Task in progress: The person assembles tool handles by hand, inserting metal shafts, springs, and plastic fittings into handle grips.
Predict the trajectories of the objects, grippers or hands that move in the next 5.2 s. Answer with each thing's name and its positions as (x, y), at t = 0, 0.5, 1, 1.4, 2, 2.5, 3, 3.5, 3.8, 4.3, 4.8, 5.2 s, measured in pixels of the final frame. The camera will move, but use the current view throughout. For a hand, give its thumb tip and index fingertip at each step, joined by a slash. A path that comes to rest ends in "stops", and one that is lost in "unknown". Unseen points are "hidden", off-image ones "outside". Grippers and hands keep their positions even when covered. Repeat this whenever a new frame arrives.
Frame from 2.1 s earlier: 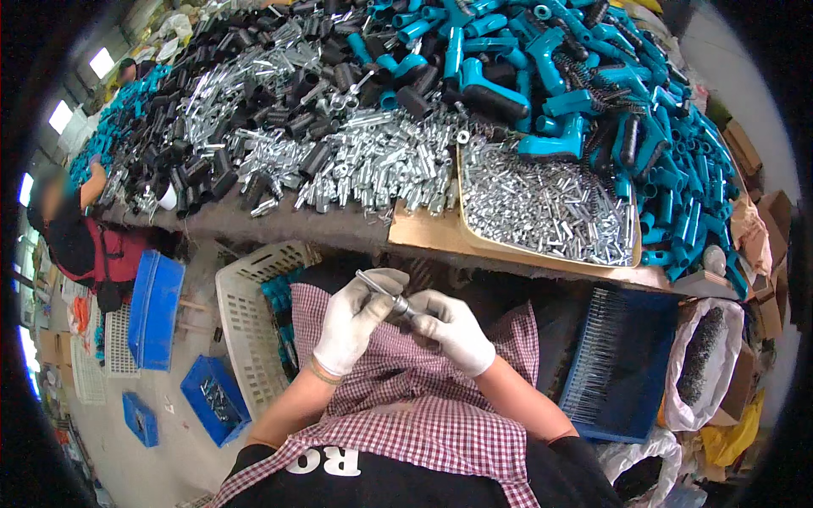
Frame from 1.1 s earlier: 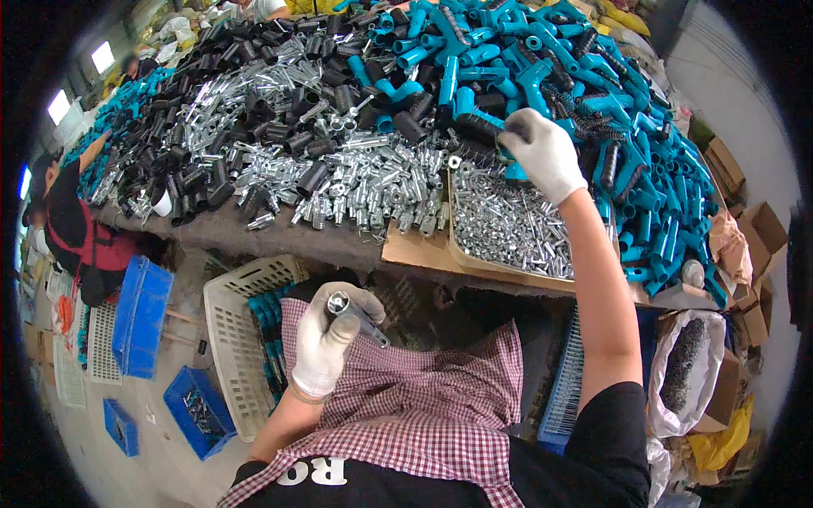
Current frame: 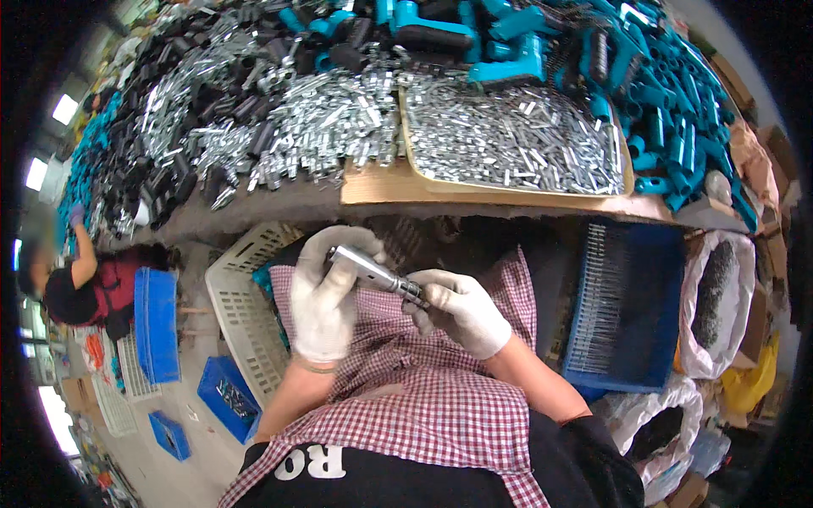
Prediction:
steel cylindrical barrel: (371, 271) (423, 330) (403, 308) (410, 307) (416, 306) (400, 267) (338, 278) (349, 283) (344, 308) (375, 316) (382, 321) (388, 319)
short wide coil spring: (415, 295) (426, 298) (434, 301) (441, 294) (451, 295) (423, 229) (357, 240) (373, 247) (384, 277) hidden hidden hidden
thin steel plunger rod: hidden hidden hidden hidden hidden (429, 292) (384, 306) (378, 303) (466, 255) (430, 292) (437, 300) (434, 301)
left hand: (349, 258)/(356, 232) (422, 346)/(430, 323) (406, 320)/(405, 301) (411, 322)/(410, 300) (421, 320)/(416, 300) (403, 298)/(387, 261) (337, 302)/(333, 277) (346, 305)/(341, 278) (349, 326)/(337, 296) (374, 332)/(372, 305) (385, 335)/(383, 307) (390, 331)/(388, 305)
right hand: (427, 285)/(405, 282) (451, 328)/(442, 308) (606, 321)/(606, 313) (601, 249)/(603, 236) (606, 237)/(611, 232) (451, 297)/(442, 277) (388, 316)/(389, 292) (395, 309)/(394, 300) (496, 256)/(490, 250) (414, 308)/(424, 290) (445, 281)/(414, 281) (445, 272)/(407, 274)

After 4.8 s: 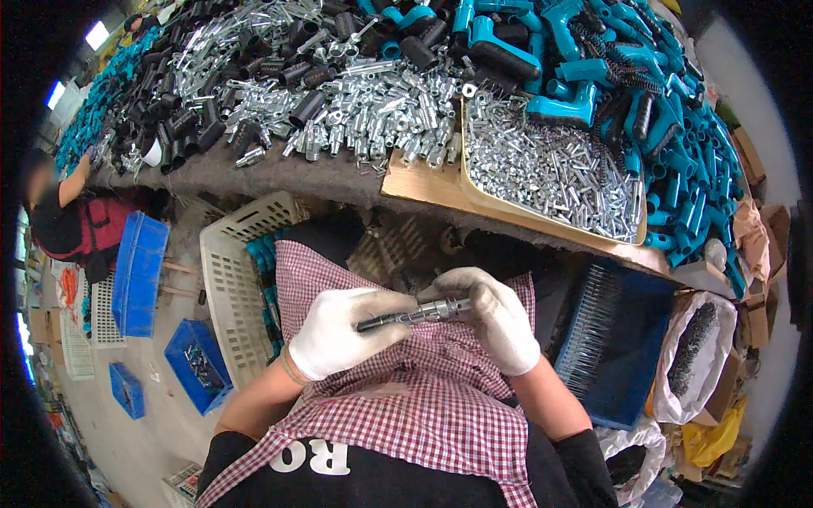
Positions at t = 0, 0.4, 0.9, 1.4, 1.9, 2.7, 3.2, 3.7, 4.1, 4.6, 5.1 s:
steel cylindrical barrel: (404, 316) (409, 315) (409, 301) (385, 280) (389, 278) (371, 272) (395, 299) (388, 340) hidden hidden hidden
teal slotted tube housing: hidden hidden hidden hidden hidden outside (490, 282) (443, 334) (426, 347) (444, 314) (408, 318)
left hand: (404, 330)/(408, 303) (408, 328)/(411, 301) (409, 314)/(410, 289) (385, 294)/(383, 270) (386, 289)/(385, 266) (371, 286)/(372, 261) (398, 311)/(399, 282) (414, 363)/(417, 321) (446, 368)/(451, 324) (439, 342)/(443, 298) (418, 336)/(414, 299)
right hand: (482, 288)/(439, 283) (481, 279)/(433, 275) (469, 265)/(407, 257) (595, 115)/(592, 107) (504, 16)/(501, 16) outside (533, 282)/(526, 255) (452, 342)/(443, 318) (431, 346)/(420, 313) (514, 146)/(517, 144) (439, 315)/(431, 307)

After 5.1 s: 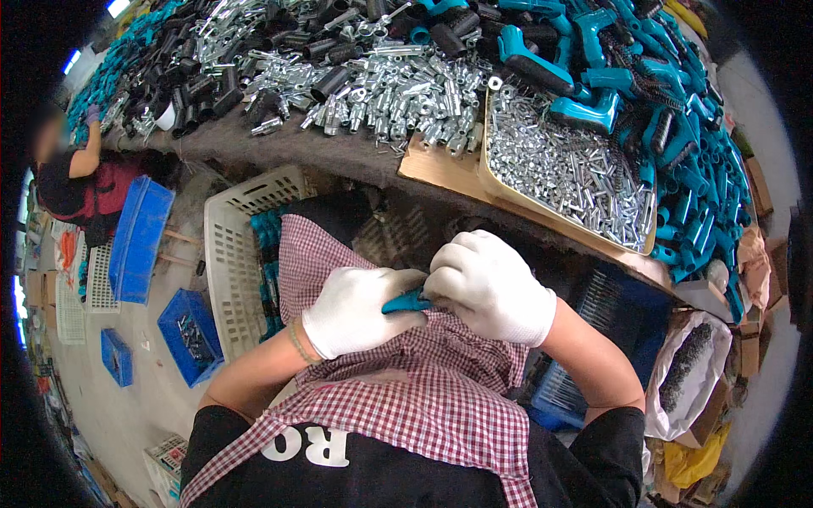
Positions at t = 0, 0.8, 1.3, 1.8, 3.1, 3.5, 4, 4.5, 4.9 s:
teal slotted tube housing: (413, 302) (435, 302) (450, 285) (434, 268) (420, 297) (445, 272) (425, 229) (434, 226) (418, 226)
small steel catch piece: (427, 297) (444, 291) (454, 287) (439, 270) hidden hidden hidden hidden hidden
small steel pin: hidden hidden hidden (560, 194) (435, 298) (449, 275) (423, 227) (433, 223) hidden
left hand: (420, 322)/(420, 284) (417, 322)/(435, 286) (422, 308)/(437, 267) (421, 296)/(425, 249) (411, 319)/(425, 254) (422, 303)/(430, 258) (406, 262)/(402, 230) (410, 261)/(409, 220) (395, 244)/(417, 222)
right hand: (445, 302)/(439, 293) (428, 319)/(445, 296) (543, 168)/(549, 163) (582, 195)/(547, 177) (440, 311)/(436, 276) (536, 164)/(540, 155) (525, 199)/(525, 194) (437, 244)/(451, 238) (477, 188)/(477, 178)

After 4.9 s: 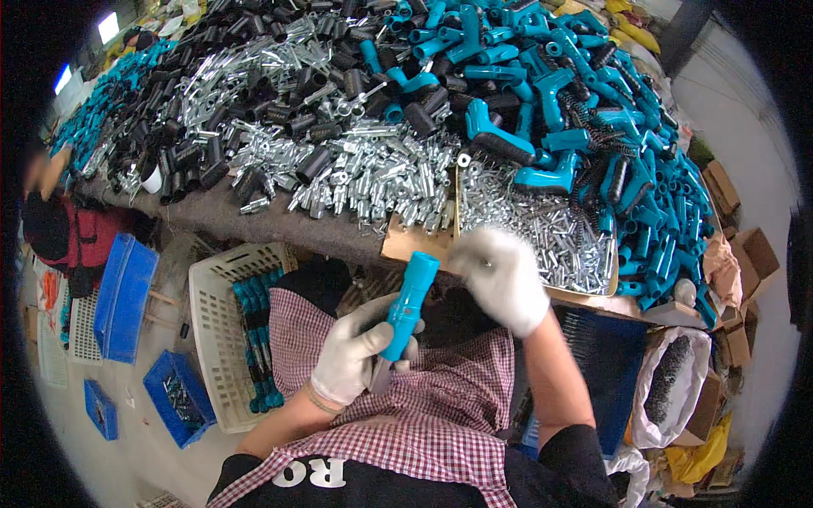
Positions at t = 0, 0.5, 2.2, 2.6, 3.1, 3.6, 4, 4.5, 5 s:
steel cylindrical barrel: (381, 375) (373, 378) (310, 369) (369, 393) hidden hidden hidden hidden hidden
teal slotted tube housing: (408, 305) (401, 313) (327, 308) (408, 347) (438, 348) (444, 342) (416, 337) (386, 306) (381, 338)
black plastic grip sleeve: hidden hidden (367, 213) (443, 300) (440, 346) (448, 341) (430, 332) (388, 305) (389, 336)
long black coil spring: hidden hidden hidden hidden hidden (604, 229) (539, 245) (422, 272) (436, 311)
teal and black pistol-grip handle: (497, 136) (497, 136) (497, 136) (497, 136) (497, 136) (497, 136) (497, 136) (493, 128) (498, 351)
left hand: (390, 324)/(405, 298) (385, 329)/(396, 307) (312, 324)/(333, 306) (396, 350)/(408, 342) (455, 376)/(434, 329) (459, 366)/(439, 324) (428, 363)/(426, 308) (403, 337)/(381, 284) (396, 371)/(383, 310)
right hand: (457, 265)/(457, 255) (555, 163)/(558, 163) (361, 212)/(365, 181) (447, 313)/(454, 266) (515, 289)/(516, 276) (600, 236)/(603, 224) (470, 313)/(468, 301) (483, 154)/(489, 108) (518, 335)/(476, 312)

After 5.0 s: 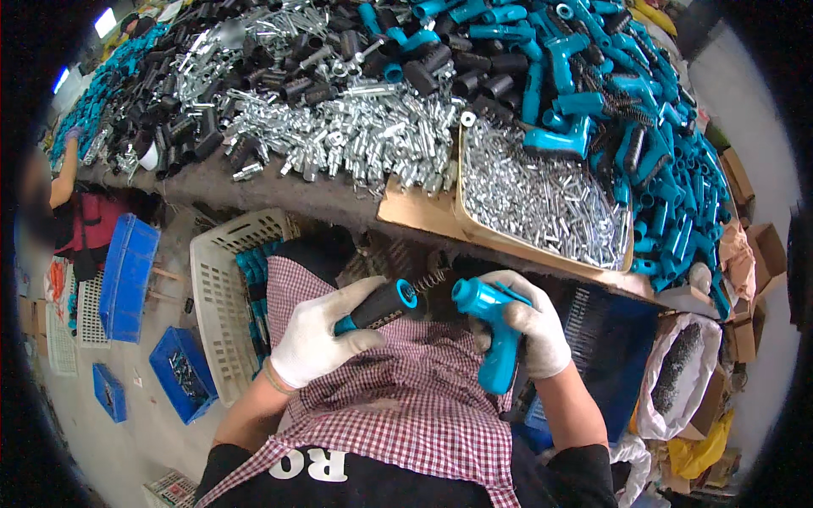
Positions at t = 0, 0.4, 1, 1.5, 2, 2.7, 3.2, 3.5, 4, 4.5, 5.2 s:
steel cylindrical barrel: hidden hidden hidden hidden hidden hidden (399, 270) (372, 287) (372, 303) (394, 328) (399, 339)
teal slotted tube housing: (372, 309) (373, 345) (386, 351) (360, 358) (349, 325) (357, 336) (410, 307) (395, 316) (407, 321) (425, 339) (429, 345)
black plastic grip sleeve: (380, 306) (387, 344) (400, 349) (376, 356) (359, 319) (370, 335) (417, 341) hidden hidden hidden hidden
long black coil spring: (431, 279) (423, 343) hidden hidden hidden hidden hidden hidden hidden hidden hidden
teal and black pistol-grip handle: (497, 324) (491, 345) (481, 367) (458, 348) (416, 316) (439, 331) (424, 366) (435, 371) (505, 330) (500, 341) (488, 342)
steel hex nozzle: hidden hidden hidden hidden hidden (250, 170) (252, 178) (254, 181) (326, 290) (361, 322) (370, 331)
left hand: (388, 344)/(374, 278) (363, 368)/(372, 312) (382, 398)/(401, 339) (351, 369)/(346, 343) (352, 336)/(350, 315) (336, 333)/(345, 319) (253, 181)/(252, 161) (257, 185)/(255, 170) (346, 286)/(342, 277) (352, 328)/(360, 311) (352, 347)/(376, 335)
right hand: (518, 306)/(475, 280) (471, 367)/(452, 325) (462, 335)/(435, 323) (495, 326)/(461, 291) (455, 364)/(429, 330) (446, 273)/(438, 281) (393, 321)/(389, 303) (376, 331)/(369, 282) (396, 329)/(390, 284) (398, 347)/(399, 314) (403, 361)/(395, 333)

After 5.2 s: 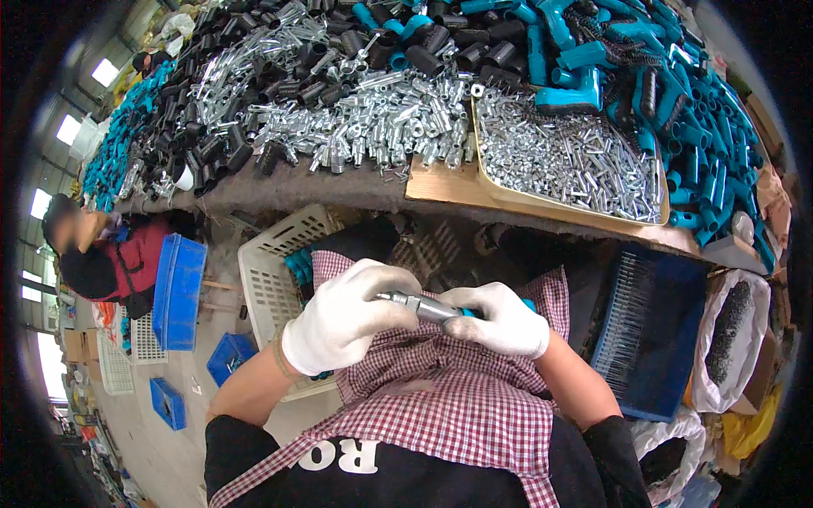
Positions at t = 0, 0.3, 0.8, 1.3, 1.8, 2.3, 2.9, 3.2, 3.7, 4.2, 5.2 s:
steel cylindrical barrel: (438, 311) (434, 308) (433, 314) (433, 325) (434, 328) (444, 339) (447, 339) (435, 298) (433, 312) (439, 282) (441, 273)
teal slotted tube housing: (467, 315) (466, 315) (467, 322) (467, 325) hidden hidden hidden (461, 309) (462, 300) (463, 292) (470, 288)
teal and black pistol-grip handle: (527, 307) (539, 307) (547, 303) (538, 310) (490, 346) (498, 352) (536, 319) (553, 304) (477, 332) (554, 302) (533, 301)
steel hex nozzle: (401, 300) (392, 299) (389, 306) (393, 320) (403, 331) (417, 340) (408, 342) (383, 287) (381, 304) hidden hidden
left hand: (389, 319)/(410, 305) (399, 312)/(400, 287) (408, 336)/(399, 294) (404, 325)/(401, 309) (408, 329)/(406, 310) (411, 351)/(422, 316) (422, 348)/(414, 336) (405, 278)/(398, 276) (408, 304)/(404, 298) (345, 221)/(353, 222) (355, 188)/(349, 174)
right hand: (442, 332)/(435, 306) (438, 330)/(436, 302) (436, 338)/(436, 303) (438, 349)/(434, 323) (448, 344)/(440, 346) (456, 352)/(451, 347) (457, 361)/(448, 346) (431, 319)/(440, 290) (437, 332)/(437, 318) (441, 299)/(448, 274) (436, 299)/(440, 269)

